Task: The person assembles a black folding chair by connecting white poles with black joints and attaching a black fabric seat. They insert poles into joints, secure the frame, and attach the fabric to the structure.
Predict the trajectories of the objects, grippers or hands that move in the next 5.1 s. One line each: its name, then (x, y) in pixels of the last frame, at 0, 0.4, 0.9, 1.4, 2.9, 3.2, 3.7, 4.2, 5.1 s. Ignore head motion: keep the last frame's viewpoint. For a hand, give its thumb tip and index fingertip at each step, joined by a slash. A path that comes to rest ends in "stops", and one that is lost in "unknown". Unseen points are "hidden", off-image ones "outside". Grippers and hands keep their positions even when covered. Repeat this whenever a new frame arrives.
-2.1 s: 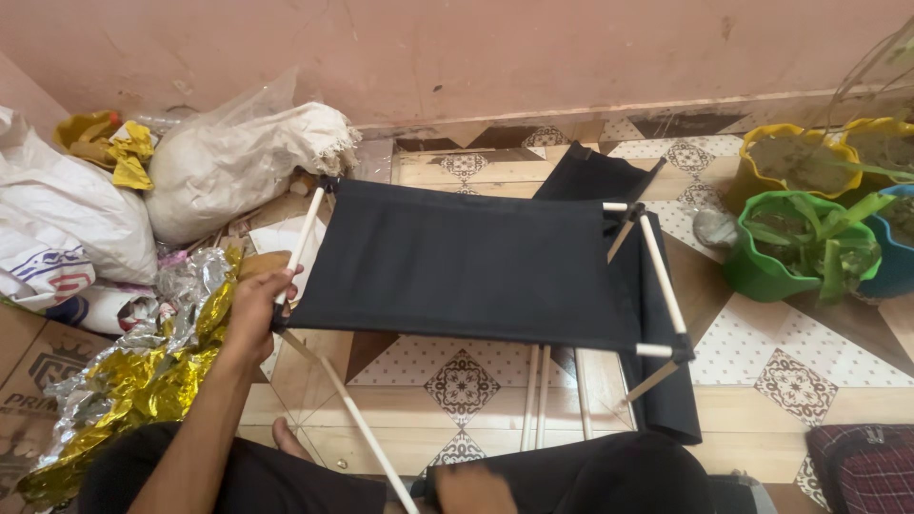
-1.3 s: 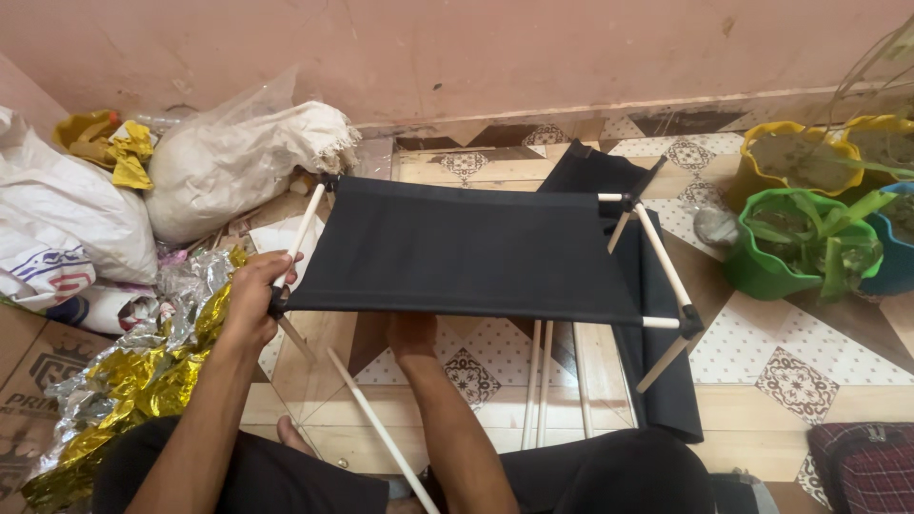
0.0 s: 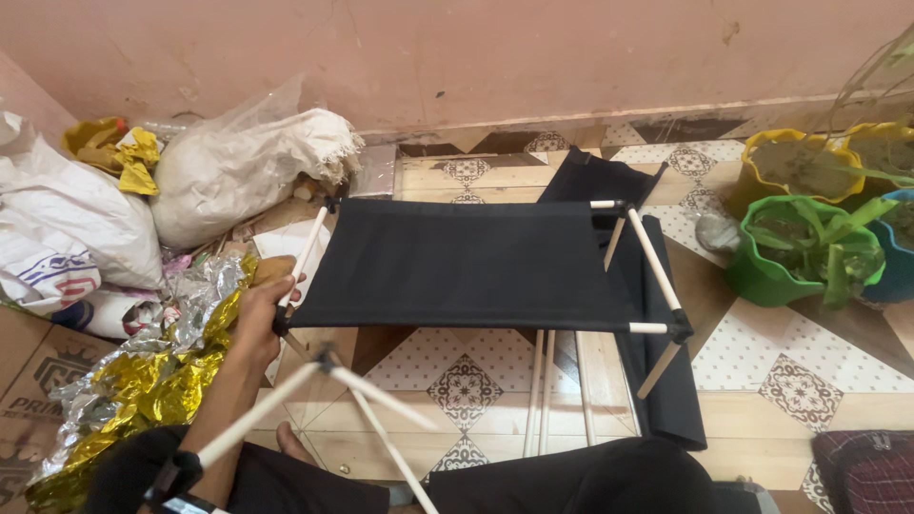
U-shaped white pole assembly with black joints: (258, 413) (295, 302) (329, 237) (323, 260) (304, 174) (304, 171) (290, 167) (282, 172) (253, 184)
black plastic corner joint: (680, 327) (661, 360) (658, 350) stops
short white pole: (658, 370) (637, 392) (635, 383) stops
left hand: (290, 280)/(301, 278) (292, 293)/(289, 290) (266, 302)/(282, 284) (234, 287)/(254, 288) (272, 322)/(278, 303) (273, 324)/(279, 303) (271, 326)/(276, 306) stops
right hand: (403, 484)/(411, 478) (608, 416)/(542, 439) (490, 322)/(463, 321) (423, 347)/(415, 336) (281, 215)/(274, 243) (280, 212)/(272, 242) (262, 211)/(251, 238) (250, 219)/(245, 248) (201, 235)/(201, 261)

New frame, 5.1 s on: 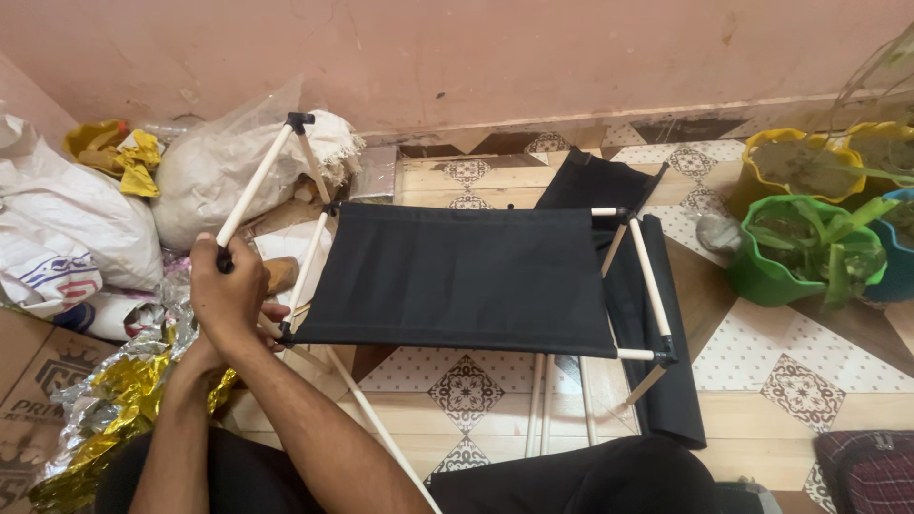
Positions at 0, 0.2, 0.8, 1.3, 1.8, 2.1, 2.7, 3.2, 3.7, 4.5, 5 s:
U-shaped white pole assembly with black joints: (256, 183) (256, 183) (251, 184) (256, 186) (255, 187) (257, 187) (253, 189) (256, 188) (258, 193) (246, 194) (244, 198)
left hand: (268, 323)/(278, 309) (268, 326)/(278, 311) (204, 254)/(223, 267) (220, 259)/(255, 281) (285, 342)/(283, 324) (286, 342)/(285, 326) (290, 344)/(289, 330) (290, 341)/(288, 327) (287, 292)/(276, 317) (272, 287)/(275, 319) (269, 291)/(271, 324)
right hand: (204, 236)/(203, 261) (205, 237)/(202, 259) (197, 236)/(198, 260) (203, 239)/(206, 264) (334, 175)/(328, 189) (330, 147)/(326, 171) (302, 145)/(310, 135) (304, 148)/(312, 140) (320, 142)/(304, 166) (311, 143)/(311, 157) (686, 331)/(686, 339)

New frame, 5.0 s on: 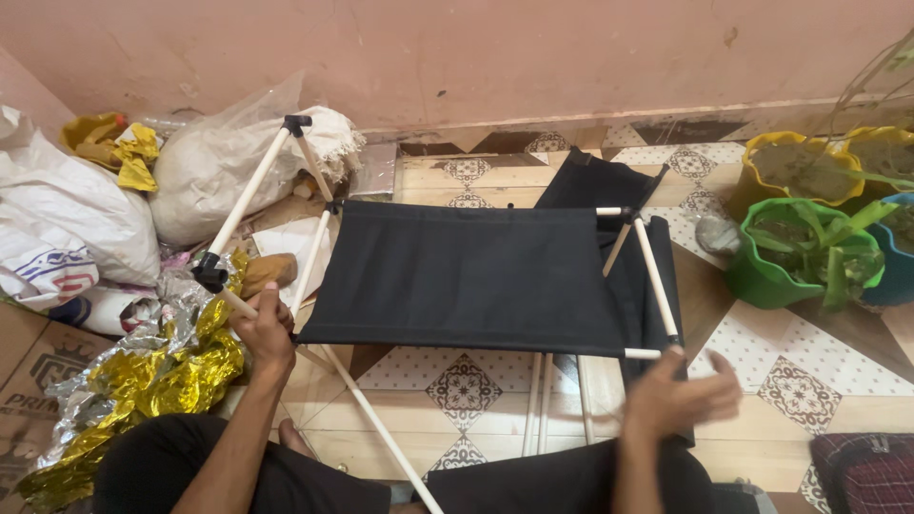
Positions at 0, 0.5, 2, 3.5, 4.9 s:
black fabric panel on white pole frame: (464, 277) (448, 264) (445, 277) (436, 275) (435, 271)
U-shaped white pole assembly with black joints: (250, 191) (206, 193) (234, 192) stops
black plastic corner joint: (673, 347) (666, 322) (662, 345) (654, 351) (655, 349)
left hand: (272, 285)/(273, 318) (230, 283)/(233, 306) (641, 356)/(645, 343) (651, 344)/(626, 342) (678, 304)/(638, 316)
right hand: (686, 334)/(685, 342) (678, 332)/(651, 331) (672, 339)/(640, 350) (676, 347)/(645, 346) (674, 354)/(646, 353)

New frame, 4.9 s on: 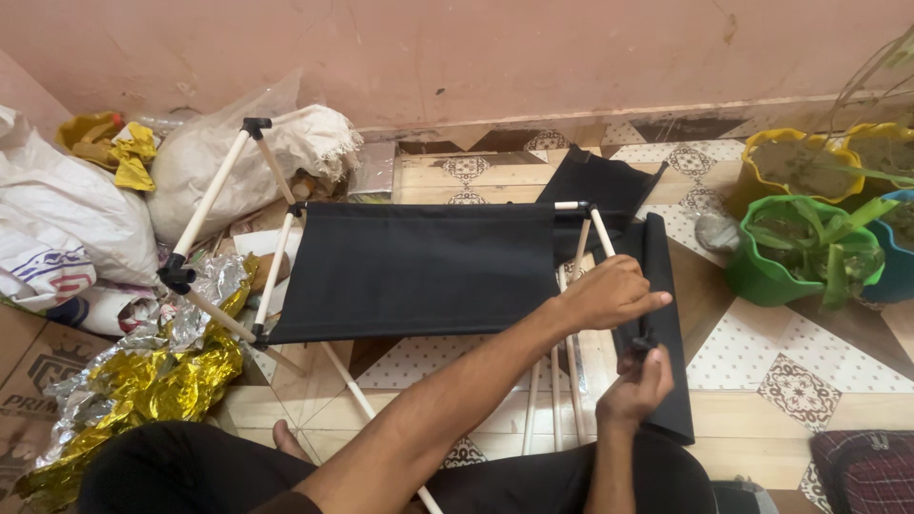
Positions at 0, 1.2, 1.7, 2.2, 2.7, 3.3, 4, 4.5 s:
black plastic corner joint: (640, 347) hidden (462, 303) (446, 300) (452, 334) (450, 344) (457, 367) (508, 384)
short white pole: hidden hidden hidden (467, 342) (466, 357) (463, 365) (469, 384) hidden
left hand: (666, 301)/(627, 313) (535, 316)/(519, 338) (479, 274)/(474, 308) (425, 273)/(444, 283) (427, 319)/(445, 317) (427, 333)/(440, 333) (439, 349)/(456, 356) (495, 370)/(505, 365)
right hand: (663, 352)/(636, 351) (519, 349)/(514, 380) (480, 370)/(470, 395) (467, 349)/(453, 348) (467, 358)/(467, 334) (462, 371)/(454, 353) (468, 383)/(453, 385) (535, 383)/(498, 374)

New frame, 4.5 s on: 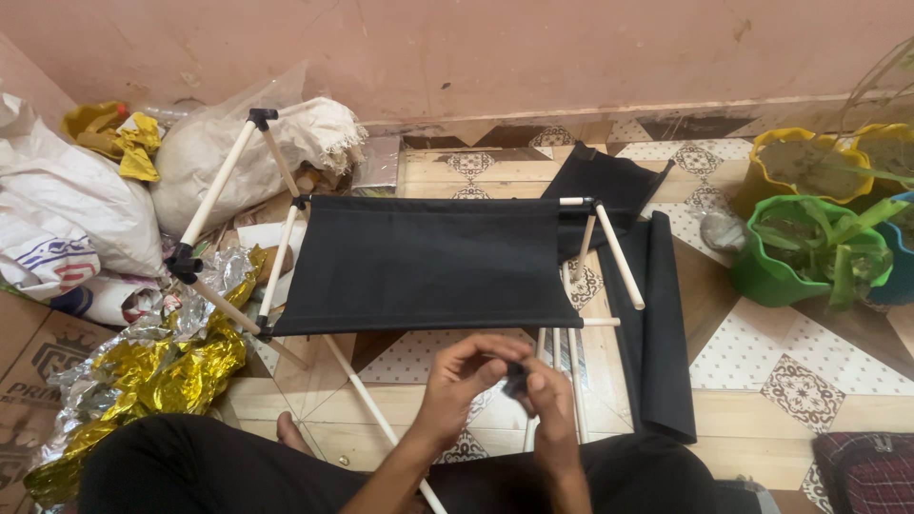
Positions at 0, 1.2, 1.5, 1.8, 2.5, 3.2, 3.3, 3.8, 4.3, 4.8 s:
black fabric panel on white pole frame: (428, 264) (422, 272) (423, 274) (419, 272) (419, 273) (419, 275) (419, 275) (419, 275) (417, 274) (412, 286)
black plastic corner joint: (516, 378) (638, 347) (638, 353) (631, 356) (626, 358) (631, 361) (630, 359) (629, 362) (618, 362) (614, 365)
left hand: (504, 364)/(513, 359) (617, 340)/(615, 331) (618, 352)/(617, 340) (615, 347)/(612, 340) (609, 351)/(609, 337) (635, 306)/(630, 311) (638, 307)/(633, 312) (628, 310)/(626, 317) (621, 318)/(619, 328) (604, 357)/(583, 358)
right hand: (542, 378)/(505, 368) (653, 326)/(634, 331) (648, 334)/(627, 340) (644, 332)/(623, 342) (640, 338)/(608, 339) (639, 360)/(607, 353) (639, 360)/(605, 353) (639, 361)/(607, 352) (626, 356)/(602, 351) (623, 350)/(604, 358)

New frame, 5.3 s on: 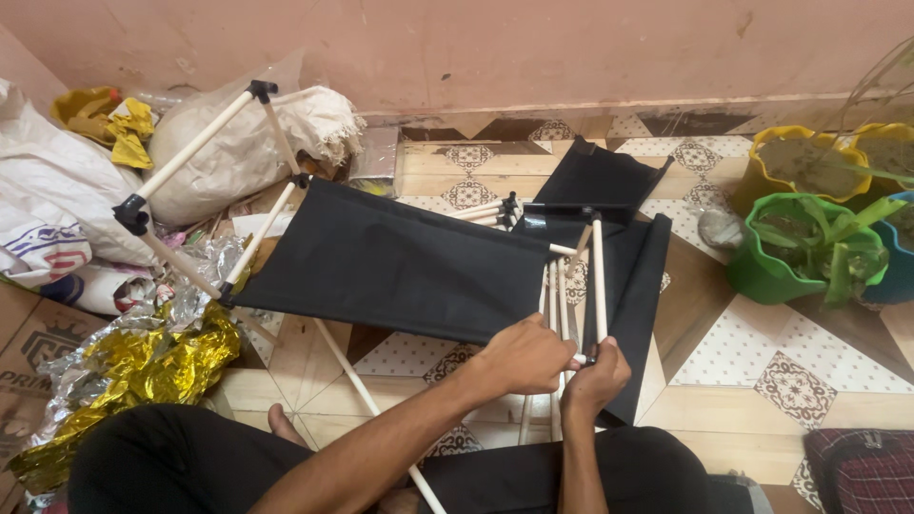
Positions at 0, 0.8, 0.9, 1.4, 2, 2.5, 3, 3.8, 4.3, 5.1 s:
black plastic corner joint: (588, 358) (578, 353) (577, 352) (577, 366) (558, 397) stops
left hand: (568, 369)/(553, 365) (550, 366)/(543, 356) (555, 367)/(548, 356) (567, 246)/(559, 229) (549, 226)/(560, 218) (561, 234)/(572, 229) (566, 239)/(573, 235) (523, 207)/(524, 196) (323, 155)/(309, 160) (329, 180)/(303, 160)
right hand: (613, 340)/(589, 357) (597, 336)/(577, 355) (599, 336)/(578, 355) (594, 343)/(570, 346) (582, 210)/(573, 225) (600, 219)/(586, 232) (594, 230)/(592, 240) (577, 234)/(582, 244) (576, 239)/(573, 255) (640, 332)/(619, 339)

